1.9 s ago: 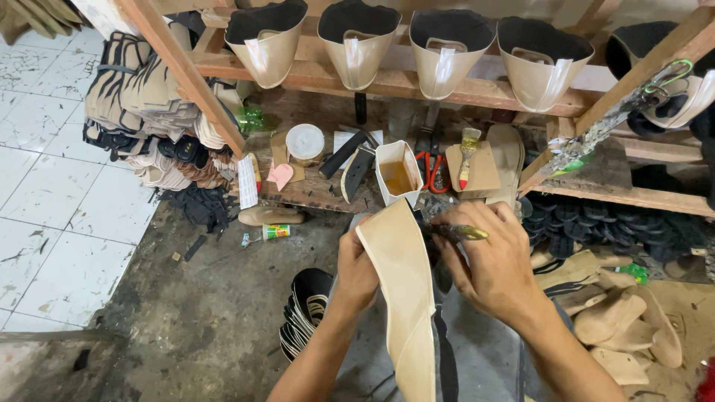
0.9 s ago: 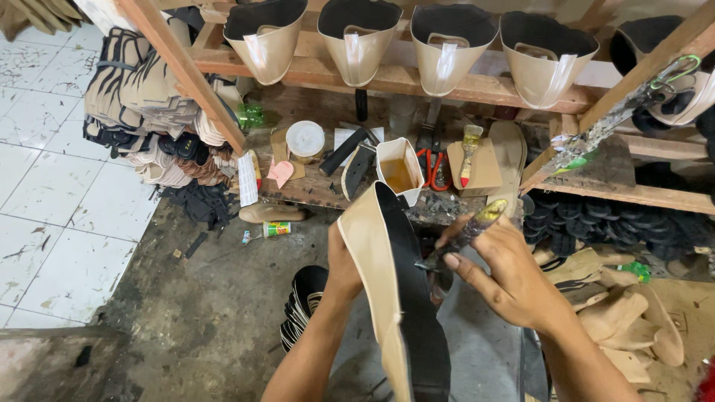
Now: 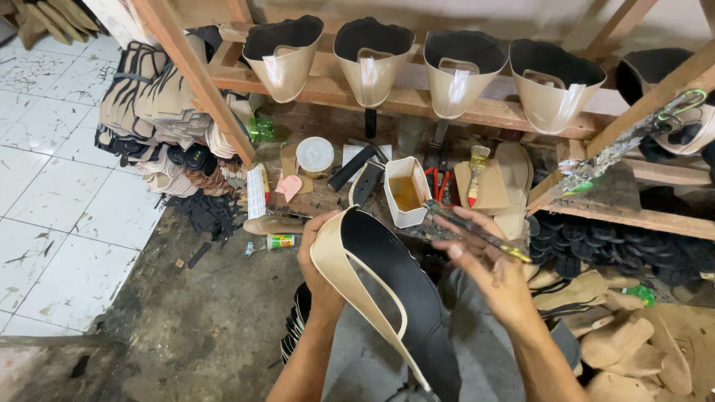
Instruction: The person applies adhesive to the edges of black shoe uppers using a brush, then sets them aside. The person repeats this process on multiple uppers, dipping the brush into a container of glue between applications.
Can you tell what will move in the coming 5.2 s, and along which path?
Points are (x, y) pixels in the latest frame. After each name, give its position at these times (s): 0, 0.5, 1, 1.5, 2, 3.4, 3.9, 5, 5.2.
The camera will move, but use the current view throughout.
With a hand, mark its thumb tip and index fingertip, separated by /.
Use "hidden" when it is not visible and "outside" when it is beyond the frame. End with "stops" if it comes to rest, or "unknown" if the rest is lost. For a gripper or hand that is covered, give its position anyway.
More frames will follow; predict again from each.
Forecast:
beige shoe upper with black lining: (389, 296) (376, 289) (374, 293) (388, 292) (404, 293) (380, 293) (379, 296) (367, 290) (345, 281)
glue brush with yellow-tipped handle: (476, 231) (471, 202) (409, 190) (486, 190) (482, 217) (511, 273) (529, 252) (520, 257) (508, 256)
left hand: (350, 233)/(339, 213) (394, 267)/(400, 260) (389, 281)/(393, 265) (404, 279)/(404, 251) (420, 289)/(419, 263) (411, 282)/(412, 265) (411, 287)/(411, 267) (402, 282)/(406, 272) (386, 270)/(385, 267)
right hand: (451, 250)/(457, 211) (451, 204)/(452, 184) (408, 197)/(417, 190) (460, 204)/(460, 194) (459, 230)/(461, 215) (484, 273)/(484, 255) (485, 262)/(485, 245) (484, 276)/(481, 257) (485, 281)/(478, 266)

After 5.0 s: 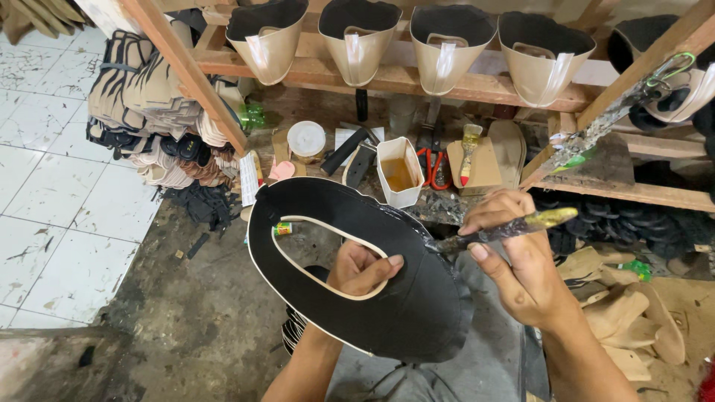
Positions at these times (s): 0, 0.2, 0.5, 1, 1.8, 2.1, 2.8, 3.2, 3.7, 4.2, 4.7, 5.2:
beige shoe upper with black lining: (361, 270) (339, 262) (316, 290) (311, 289) (339, 290) (337, 294) (332, 303) (331, 293) (356, 299) (367, 290) (386, 288) (379, 282)
glue brush with yellow-tipped handle: (508, 230) (497, 230) (439, 156) (417, 145) (488, 208) (502, 215) (497, 229) (436, 154) (428, 160) (421, 166) (436, 165) (477, 175)
left hand: (395, 261)/(399, 251) (379, 250)/(378, 248) (365, 266)/(367, 267) (355, 255)/(360, 269) (382, 258)/(394, 264) (375, 256)/(387, 263) (352, 247)/(368, 241) (365, 250)/(370, 261) (392, 260)/(373, 289) (407, 251)/(401, 269) (422, 251)/(435, 253) (416, 244)/(427, 244)
right hand: (473, 250)/(470, 232) (474, 255)/(468, 241) (426, 169)/(436, 161) (411, 162)/(426, 160) (462, 228)/(455, 214) (474, 229)/(470, 214) (468, 247)/(461, 232) (426, 164)/(427, 158) (397, 177)/(406, 172) (418, 180)/(428, 174) (424, 177)/(427, 170) (467, 177)/(460, 179)

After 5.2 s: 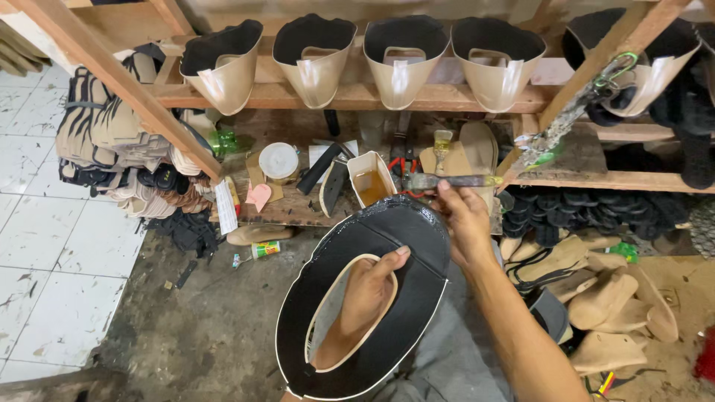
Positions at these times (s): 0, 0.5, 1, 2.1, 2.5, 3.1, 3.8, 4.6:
beige shoe upper with black lining: (364, 298) (382, 307) (414, 298) (430, 303) (401, 285) (394, 282) (406, 277) (382, 279)
glue brush with yellow-tipped handle: (451, 181) (590, 233) (668, 296) (646, 291) (684, 268) (633, 243) (666, 269) (610, 252)
left hand: (398, 256)/(408, 254) (416, 267)/(431, 270) (445, 264)/(459, 272) (469, 246)/(454, 282) (460, 258)/(476, 271) (456, 267)/(471, 276) (451, 245)/(463, 243) (419, 228)/(433, 232)
right hand: (441, 183)/(435, 186) (559, 240)/(557, 223) (602, 280)/(614, 263) (593, 302)/(593, 282) (611, 271)/(615, 253) (580, 253)/(579, 237) (607, 255)/(615, 247) (557, 240)/(564, 221)

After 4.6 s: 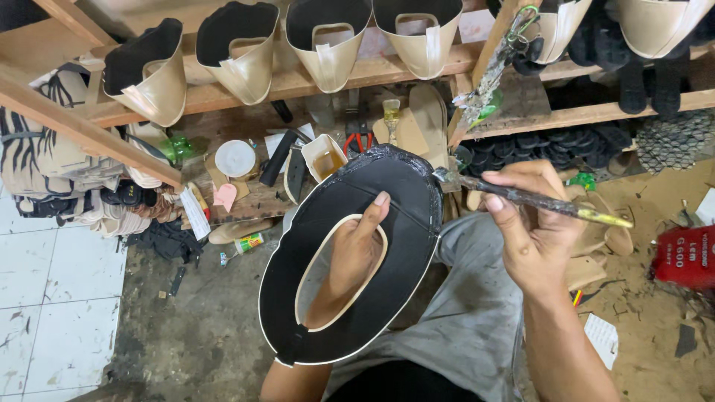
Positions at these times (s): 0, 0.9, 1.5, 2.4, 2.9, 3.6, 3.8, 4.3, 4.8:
beige shoe upper with black lining: (352, 255) (378, 250) (360, 260) (306, 215) (344, 233) (362, 219) (349, 235) (327, 234) (346, 234)
glue brush with yellow-tipped handle: (532, 199) (479, 203) (476, 217) (363, 166) (384, 157) (408, 140) (431, 143) (390, 150) (449, 156)
white rectangular glue container: (325, 159) (325, 159) (325, 159) (331, 159) (352, 158) (381, 150) stops
left hand: (377, 202)/(393, 203) (365, 188)/(382, 204) (387, 237)/(389, 244) (317, 196)/(321, 197) (351, 210)/(351, 212) (369, 201)/(369, 199) (357, 213)/(356, 222) (354, 217)/(360, 210) (372, 215)/(374, 217)
right hand: (489, 195)/(492, 178) (457, 223)/(470, 182) (450, 216)/(449, 199) (351, 205)/(366, 145) (372, 205)/(388, 137) (409, 189)/(409, 120) (421, 151)/(418, 128) (389, 164)/(399, 159) (430, 166)/(431, 157)

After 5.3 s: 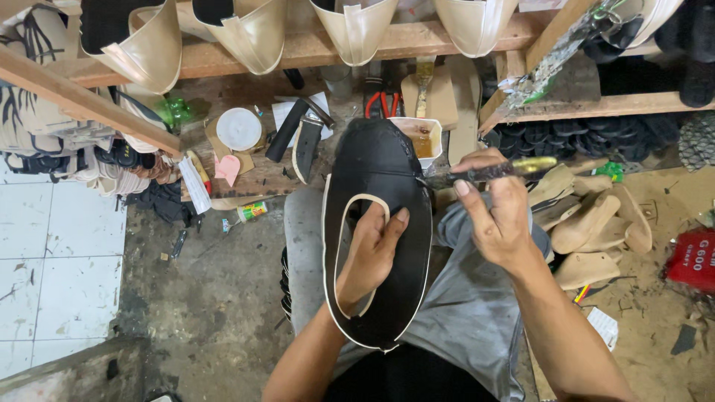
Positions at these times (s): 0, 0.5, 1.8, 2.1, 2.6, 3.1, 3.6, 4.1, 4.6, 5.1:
beige shoe upper with black lining: (378, 232) (369, 212) (384, 206) (375, 201) (365, 189) (349, 174) (355, 192) (363, 214) (402, 269) (404, 254)
glue brush with yellow-tipped handle: (487, 173) (483, 203) (504, 198) (484, 211) (485, 233) (501, 227) (478, 231) (448, 252) (449, 221) (450, 197)
left hand: (405, 213)/(402, 220) (393, 212)/(388, 189) (407, 214)/(405, 190) (400, 209)/(397, 182) (395, 212)/(382, 176) (391, 219)/(378, 205) (386, 211)/(378, 185) (381, 205)/(378, 196) (384, 201)/(387, 178) (380, 201)/(381, 180)
right hand: (459, 183)/(462, 170) (461, 220)/(455, 213) (471, 202)/(472, 190) (463, 225)/(459, 210) (457, 240)/(458, 226) (471, 230)/(473, 217) (453, 234)/(455, 220) (459, 263)/(441, 240) (444, 231)/(442, 212) (440, 213)/(440, 200)

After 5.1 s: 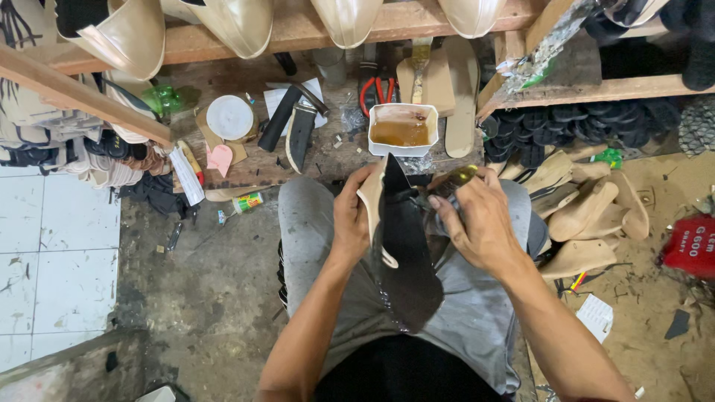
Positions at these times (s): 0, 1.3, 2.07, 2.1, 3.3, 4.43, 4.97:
beige shoe upper with black lining: (400, 243) (391, 233) (395, 245) (394, 245) (394, 188) outside hidden
glue brush with yellow-tipped handle: (447, 185) (435, 213) (460, 208) (459, 208) (525, 215) hidden (516, 221)
left hand: (375, 190)/(377, 168) (373, 204)/(374, 190) (388, 206)/(393, 192) (390, 207)/(393, 192) (456, 208)/(459, 186) (334, 264)/(334, 263) (320, 268)/(320, 273)
right hand: (437, 202)/(436, 189) (429, 230)/(429, 218) (448, 219)/(451, 209) (449, 216)/(451, 208) (458, 248)/(535, 184) unknown

